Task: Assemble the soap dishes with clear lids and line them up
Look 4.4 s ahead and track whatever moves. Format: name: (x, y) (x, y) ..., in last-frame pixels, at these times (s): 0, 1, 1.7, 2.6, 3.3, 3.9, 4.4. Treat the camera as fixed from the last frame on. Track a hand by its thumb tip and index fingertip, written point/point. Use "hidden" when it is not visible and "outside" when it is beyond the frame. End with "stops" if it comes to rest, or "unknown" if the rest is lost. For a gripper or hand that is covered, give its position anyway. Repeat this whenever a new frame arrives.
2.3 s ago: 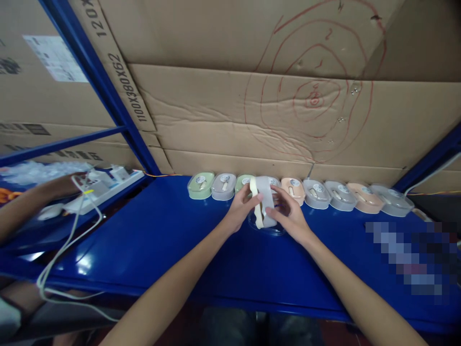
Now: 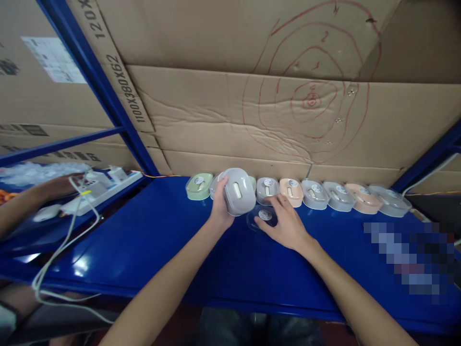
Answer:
gray soap dish body: (238, 192) (254, 203) (253, 203) (255, 199) (262, 193) (170, 165) (179, 189)
clear lid with sticker: (262, 219) (265, 203) (265, 203) (263, 201) (262, 191) (170, 159) (178, 183)
left hand: (229, 174)/(239, 174) (247, 184)/(253, 179) (244, 184)/(257, 177) (265, 195)/(257, 185) (261, 194)/(259, 185) (164, 157)/(162, 161) (174, 176)/(166, 177)
right hand: (255, 218)/(260, 203) (253, 217)/(270, 183) (254, 216)/(270, 183) (258, 209)/(271, 183) (271, 196)/(271, 203) (268, 197)/(268, 197) (271, 200)/(273, 194)

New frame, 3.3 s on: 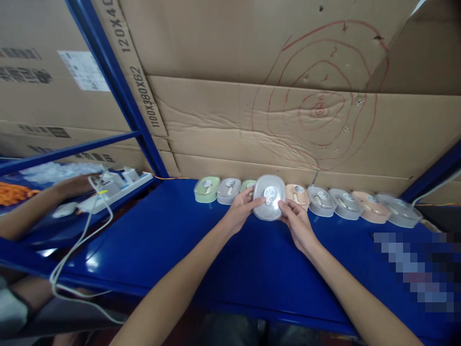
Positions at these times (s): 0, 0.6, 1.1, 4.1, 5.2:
gray soap dish body: (269, 198) (180, 168) (186, 191) (177, 182) (169, 189)
clear lid with sticker: (270, 196) (181, 162) (187, 185) (177, 178) (170, 184)
gray soap dish body: (398, 212) (398, 212) (398, 212) (396, 195) (271, 228)
clear lid with sticker: (400, 208) (400, 208) (400, 208) (402, 189) (275, 219)
left hand: (268, 198)/(266, 189) (175, 160)/(173, 163) (183, 179)/(175, 179) (170, 162)/(181, 165) (265, 231)/(270, 208)
right hand: (278, 201)/(278, 208) (275, 202)/(275, 202) (278, 204)/(280, 199) (388, 192)/(410, 187) (274, 232)/(272, 209)

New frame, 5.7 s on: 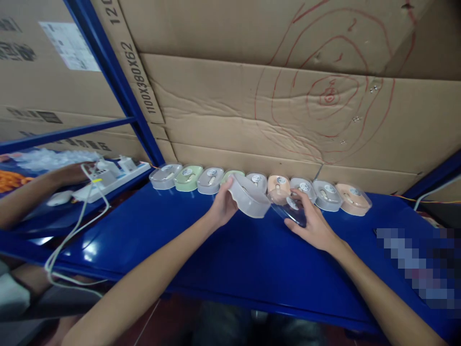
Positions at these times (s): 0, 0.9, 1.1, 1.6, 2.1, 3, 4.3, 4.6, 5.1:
gray soap dish body: (249, 197) (247, 197) (254, 199) (273, 216) (298, 200) (271, 201) (247, 190) (248, 191) (244, 188)
clear lid with sticker: (290, 208) (271, 215) (274, 216) (276, 215) (278, 214) hidden (270, 218) (272, 218) (290, 214)
cream soap dish base: hidden hidden hidden hidden (261, 210) (254, 196) hidden hidden hidden
left hand: (232, 176)/(245, 180) (235, 174)/(252, 180) (243, 178)/(255, 184) (270, 214)/(270, 198) (256, 191)/(263, 193) (246, 175)/(266, 177) (235, 169)/(246, 173) (237, 171)/(248, 175) (228, 168)/(242, 170)
right hand: (283, 219)/(288, 190) (277, 227)/(268, 210) (279, 219)/(273, 204) (269, 234)/(279, 196) (305, 203)/(299, 187) (268, 210)/(274, 190) (270, 233)/(273, 216) (274, 233)/(278, 218) (280, 206)/(277, 203)

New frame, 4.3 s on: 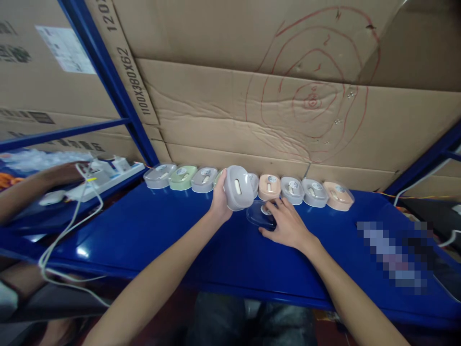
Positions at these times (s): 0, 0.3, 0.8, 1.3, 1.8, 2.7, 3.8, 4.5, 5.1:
gray soap dish body: (238, 188) (240, 190) (236, 186) (253, 206) (255, 208) (254, 208) (314, 238) (334, 241) (334, 241)
clear lid with sticker: (261, 214) (263, 215) (278, 209) (264, 203) (264, 206) (260, 207) (315, 233) (336, 237) (336, 237)
left hand: (226, 168)/(237, 172) (228, 170)/(239, 174) (220, 167)/(234, 169) (252, 184)/(262, 187) (253, 186)/(260, 185) (267, 201)/(262, 189) (268, 200)/(264, 202) (268, 204)/(267, 207) (268, 204)/(265, 207)
right hand: (261, 228)/(264, 212) (264, 229)/(268, 214) (267, 202)/(266, 200) (255, 210)/(267, 197) (256, 210)/(267, 199) (258, 212)/(269, 200) (316, 219)/(325, 237) (342, 221)/(340, 223) (331, 199)/(339, 189)

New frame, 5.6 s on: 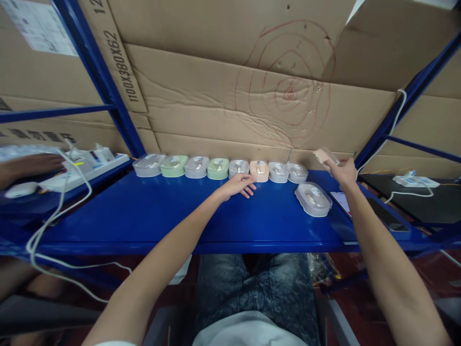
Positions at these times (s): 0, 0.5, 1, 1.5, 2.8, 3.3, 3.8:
peach soap dish body: (326, 160) (246, 172) (249, 184) (238, 174) (253, 178) (257, 176) hidden
clear lid with sticker: (328, 156) (252, 172) (255, 182) (264, 174) (256, 195) stops
left hand: (259, 179)/(257, 183) (234, 152)/(254, 160) (238, 162)/(254, 168) (220, 154)/(237, 158) (251, 161)/(262, 167) (257, 173)/(256, 166) (243, 160)/(250, 166)
right hand: (324, 162)/(336, 160) (244, 188)/(252, 164) (248, 182)/(254, 167) (261, 176)/(260, 163) (251, 183)/(253, 165) (257, 177)/(254, 167) unknown

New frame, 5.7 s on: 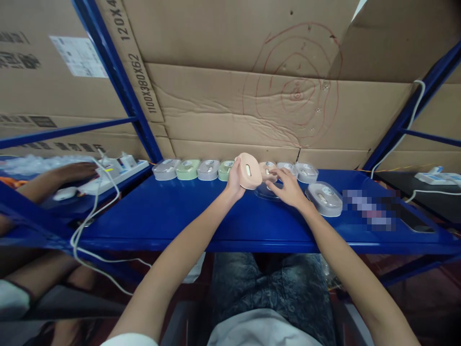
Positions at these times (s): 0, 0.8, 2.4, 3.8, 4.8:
peach soap dish body: (249, 171) (244, 170) (256, 176) (288, 199) (312, 202)
clear lid with sticker: (267, 189) (282, 180) (262, 175) (289, 194) (312, 196)
right hand: (265, 182)/(266, 175) (271, 180)/(275, 174) (266, 172)/(269, 165) (322, 194)/(319, 185) (327, 202)/(324, 190)

